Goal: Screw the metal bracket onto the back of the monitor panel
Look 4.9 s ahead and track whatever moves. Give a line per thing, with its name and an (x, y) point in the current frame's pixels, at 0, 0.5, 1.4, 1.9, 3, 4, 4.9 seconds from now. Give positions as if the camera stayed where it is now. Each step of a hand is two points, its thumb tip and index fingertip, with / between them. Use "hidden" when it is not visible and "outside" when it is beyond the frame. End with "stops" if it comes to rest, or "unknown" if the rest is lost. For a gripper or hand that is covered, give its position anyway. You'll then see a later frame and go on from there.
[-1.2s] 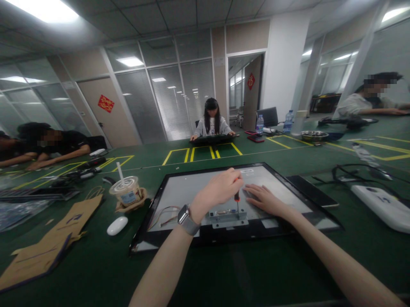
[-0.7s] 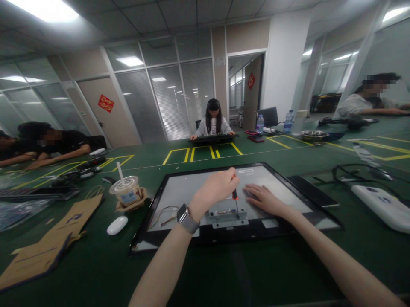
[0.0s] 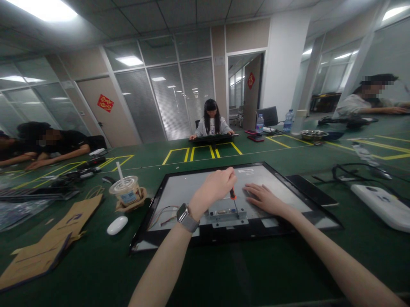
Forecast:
left hand: (232, 177)/(232, 182) (236, 175)/(232, 182) (235, 177)/(233, 182) (233, 176)/(232, 182) (242, 178)/(240, 186) (242, 177)/(246, 182) (241, 177)/(246, 180)

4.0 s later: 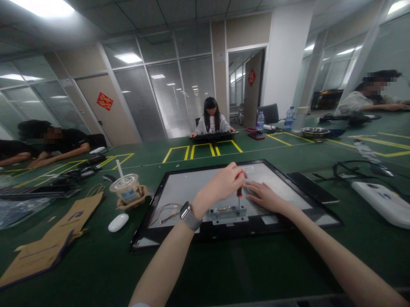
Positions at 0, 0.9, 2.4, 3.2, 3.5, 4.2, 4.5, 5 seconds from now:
left hand: (243, 175)/(247, 180) (242, 174)/(247, 178) (247, 181)/(259, 179) (244, 173)/(235, 178) (245, 177)/(241, 176) (244, 181)/(248, 179) (244, 174)/(232, 182) (239, 178)/(239, 184)

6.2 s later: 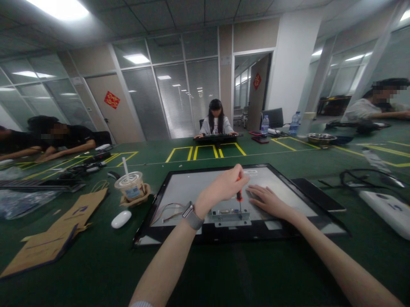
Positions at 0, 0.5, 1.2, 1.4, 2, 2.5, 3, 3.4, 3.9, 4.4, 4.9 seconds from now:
left hand: (247, 179)/(242, 180) (244, 180)/(244, 176) (250, 179)/(251, 174) (248, 178)/(254, 177) (244, 174)/(251, 174) (250, 177)/(256, 178) (247, 176)/(249, 177) (253, 179)/(257, 178) (250, 178)/(257, 178) (253, 179)/(259, 181) (256, 188)/(261, 183)

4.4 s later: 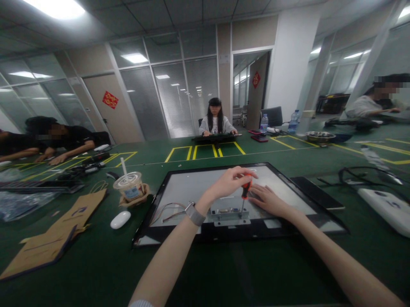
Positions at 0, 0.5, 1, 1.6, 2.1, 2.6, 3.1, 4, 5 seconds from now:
orange and black screwdriver: (245, 193) (245, 194) (242, 190) (224, 188) (225, 191) (226, 192) (227, 192) (213, 198) (216, 197)
left hand: (252, 178)/(258, 180) (255, 186)/(260, 182) (249, 173)/(249, 172) (233, 174)/(228, 174) (232, 178)/(228, 177) (234, 181)/(230, 179) (238, 185)/(238, 182) (206, 178)/(215, 182) (218, 185)/(218, 181)

